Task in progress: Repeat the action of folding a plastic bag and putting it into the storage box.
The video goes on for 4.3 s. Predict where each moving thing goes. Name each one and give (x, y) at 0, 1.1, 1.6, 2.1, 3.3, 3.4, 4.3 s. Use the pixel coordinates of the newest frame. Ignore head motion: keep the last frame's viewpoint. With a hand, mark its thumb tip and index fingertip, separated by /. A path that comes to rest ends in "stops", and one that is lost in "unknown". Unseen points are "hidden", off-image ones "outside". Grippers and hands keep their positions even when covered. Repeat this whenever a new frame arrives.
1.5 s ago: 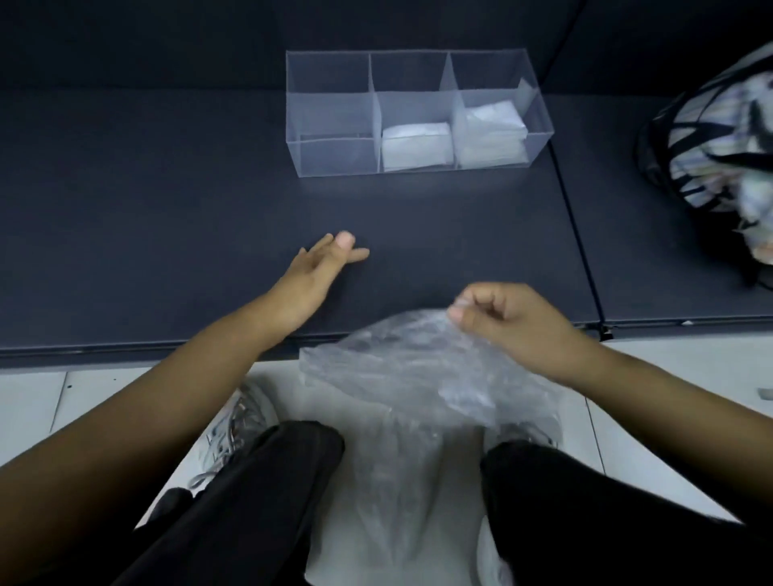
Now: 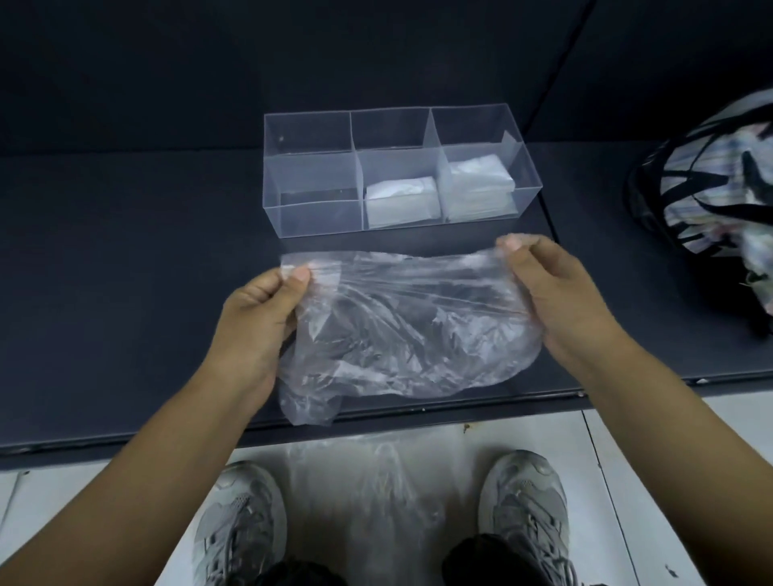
clear plastic bag: (408, 326) (365, 345) (393, 326) (400, 326) (390, 347) (396, 341) (414, 330)
left hand: (310, 270)/(328, 276) (263, 246)/(264, 248) (327, 247)/(332, 273) (349, 248)/(328, 214) (342, 329)/(307, 263) (340, 315)/(301, 257) (356, 391)/(351, 410)
right hand: (498, 239)/(491, 262) (508, 269)/(514, 280) (501, 280)/(494, 255) (496, 269)/(488, 252) (536, 257)/(548, 242) (545, 248)/(555, 235) (524, 406)/(519, 395)

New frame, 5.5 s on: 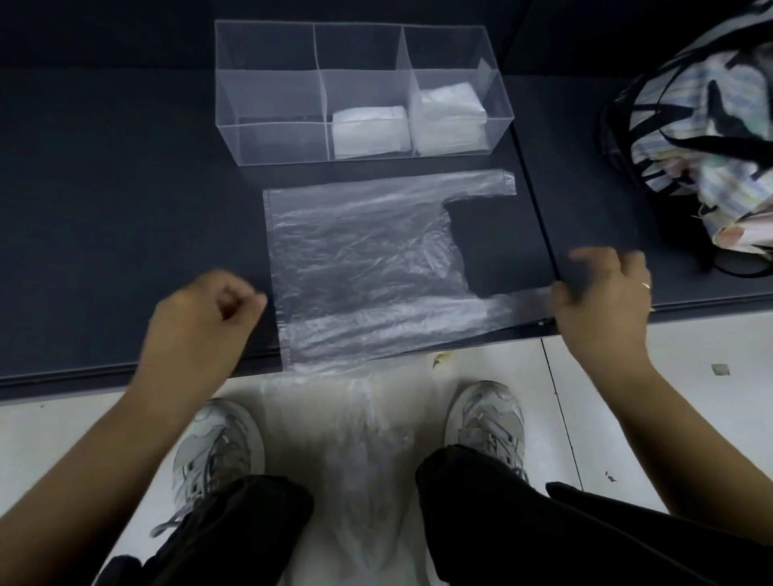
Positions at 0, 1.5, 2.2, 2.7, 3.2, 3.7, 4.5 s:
clear plastic bag: (368, 268) (360, 261) (321, 272) (327, 255) (329, 254) (343, 253) (338, 246)
left hand: (259, 297)/(254, 304) (338, 380)/(333, 302) (243, 343)/(274, 340) (242, 232)/(229, 258) (310, 276)/(290, 224) (318, 289)/(293, 228) (336, 300)/(334, 267)
right hand: (562, 287)/(573, 257) (379, 327)/(386, 251) (520, 305)/(519, 308) (471, 213)/(481, 230) (360, 224)/(351, 189) (417, 226)/(431, 178) (417, 263)/(419, 270)

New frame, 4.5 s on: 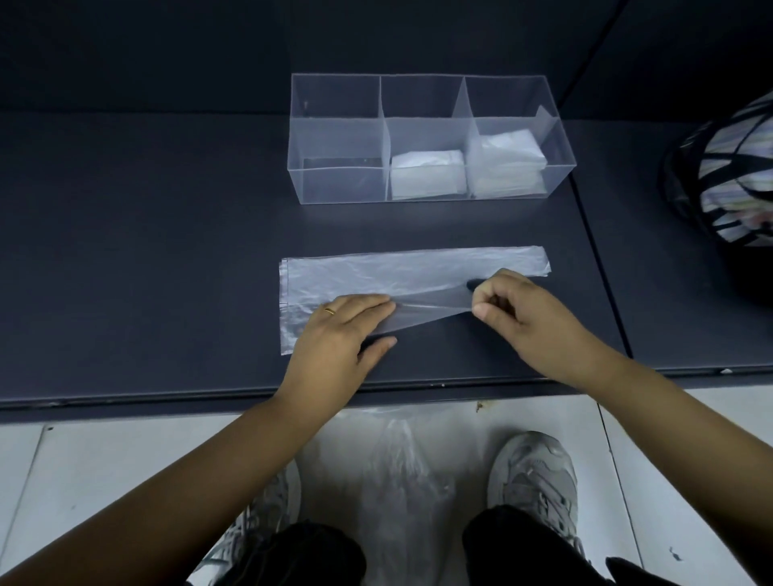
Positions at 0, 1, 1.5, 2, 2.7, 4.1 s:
clear plastic bag: (393, 286) (373, 282) (400, 284) (411, 283) (429, 312) (383, 305)
left hand: (388, 340)/(388, 307) (262, 269)/(274, 265) (388, 344)/(359, 288) (387, 346)/(358, 294) (398, 336)/(386, 282) (414, 325)/(402, 290)
right hand: (473, 308)/(477, 317) (456, 272)/(461, 272) (375, 306)/(370, 258) (520, 292)/(521, 249) (548, 347)/(552, 339) (439, 324)/(445, 316)

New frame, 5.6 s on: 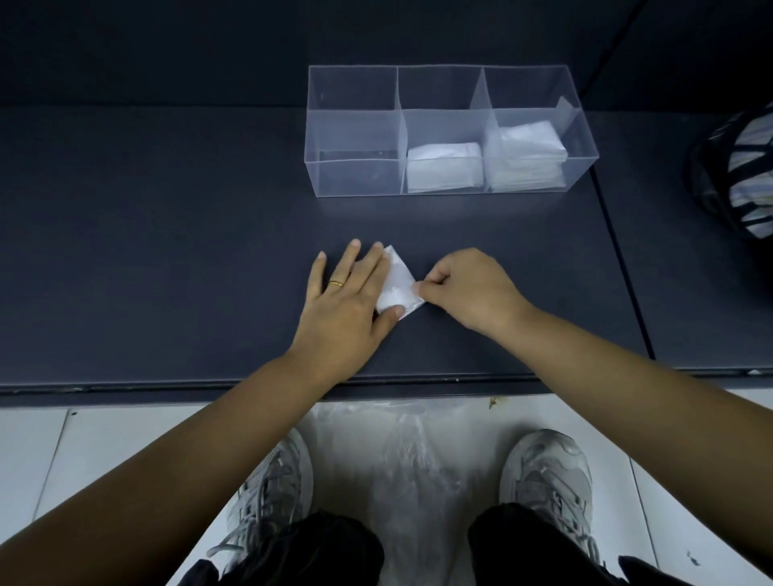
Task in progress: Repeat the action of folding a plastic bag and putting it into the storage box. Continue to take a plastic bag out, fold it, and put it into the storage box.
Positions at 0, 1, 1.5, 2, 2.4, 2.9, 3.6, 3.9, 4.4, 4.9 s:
clear plastic bag: (394, 284) (412, 311) (455, 137) (443, 157) (440, 150) stops
clear plastic bag: (413, 498) (413, 498) (413, 498) (413, 498) (413, 498) (421, 524) (481, 352) (447, 301) (479, 273) (473, 313)
left hand: (401, 301)/(384, 248) (422, 339)/(428, 249) (375, 230)/(379, 236) (399, 298)/(376, 258) (396, 309)/(375, 257) (390, 322)/(370, 269) (424, 330)/(424, 297) (362, 266)/(371, 265) (443, 358)/(427, 224) (419, 261)/(411, 271)
right hand: (419, 285)/(429, 299) (433, 302)/(422, 270) (487, 127)/(493, 144) (482, 128)/(503, 129) (455, 232)/(456, 225) (416, 516)/(413, 503) (473, 254)/(487, 256) (537, 204)/(553, 167) (481, 242)/(453, 250) (574, 175)/(555, 131)

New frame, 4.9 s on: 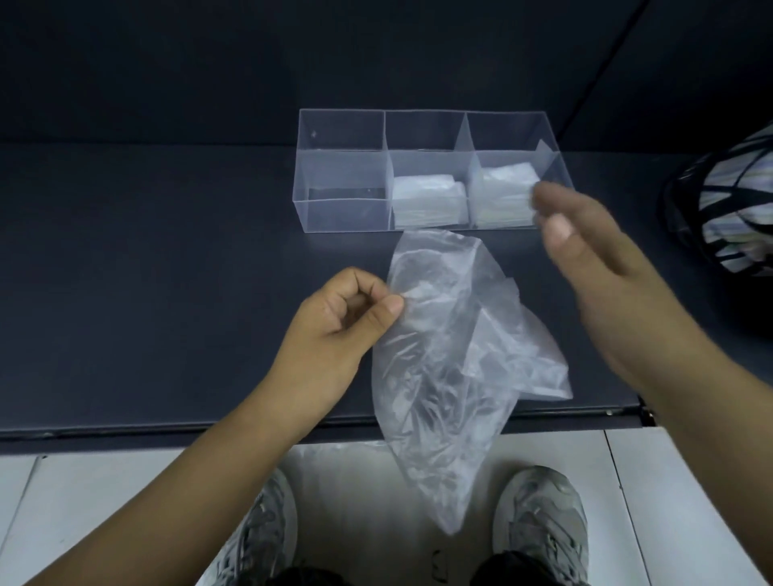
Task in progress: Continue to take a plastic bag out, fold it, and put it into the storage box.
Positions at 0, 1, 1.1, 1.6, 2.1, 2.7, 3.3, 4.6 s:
clear plastic bag: (453, 369) (387, 366) (393, 370) (395, 370) (406, 382) (363, 353) (362, 344) (381, 342)
left hand: (403, 304)/(396, 313) (373, 275)/(380, 279) (363, 273)/(361, 298) (344, 294)/(350, 317) (405, 274)/(401, 258) (316, 253)/(322, 267) (300, 246)/(307, 257) (301, 411)/(295, 392)
right hand: (549, 227)/(531, 181) (449, 298)/(444, 288) (476, 266)/(461, 295) (468, 300)/(463, 305) (434, 258)/(431, 285) (445, 316)/(461, 271) (501, 278)/(494, 310) (511, 415)/(502, 394)

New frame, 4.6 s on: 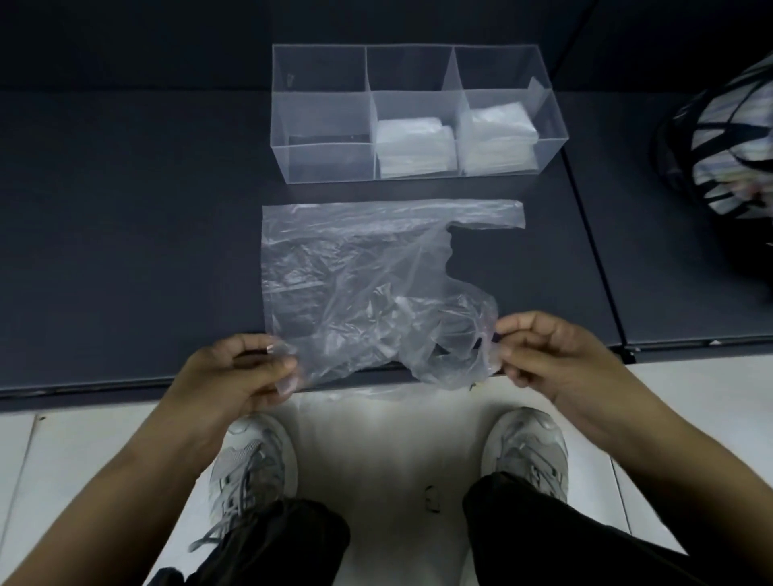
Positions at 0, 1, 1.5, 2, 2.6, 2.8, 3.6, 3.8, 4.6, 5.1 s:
clear plastic bag: (368, 290) (374, 286) (386, 298) (396, 295) (388, 293) (390, 295) (423, 282) (413, 291) (381, 272) (393, 268)
left hand: (292, 361)/(285, 344) (281, 354)/(271, 334) (308, 281)/(305, 250) (344, 278)/(326, 231) (307, 386)/(350, 336) (301, 385)/(350, 340) (325, 332)/(338, 303) (378, 344)/(380, 304) (297, 237)/(289, 237) (378, 284)/(373, 244)
right hand: (498, 356)/(490, 337) (563, 329)/(566, 337) (449, 273)/(439, 237) (510, 245)/(540, 209) (481, 324)/(496, 272) (569, 314)/(591, 272) (532, 317)/(534, 320) (504, 324)/(511, 330) (518, 222)/(532, 241) (524, 218)/(533, 230)

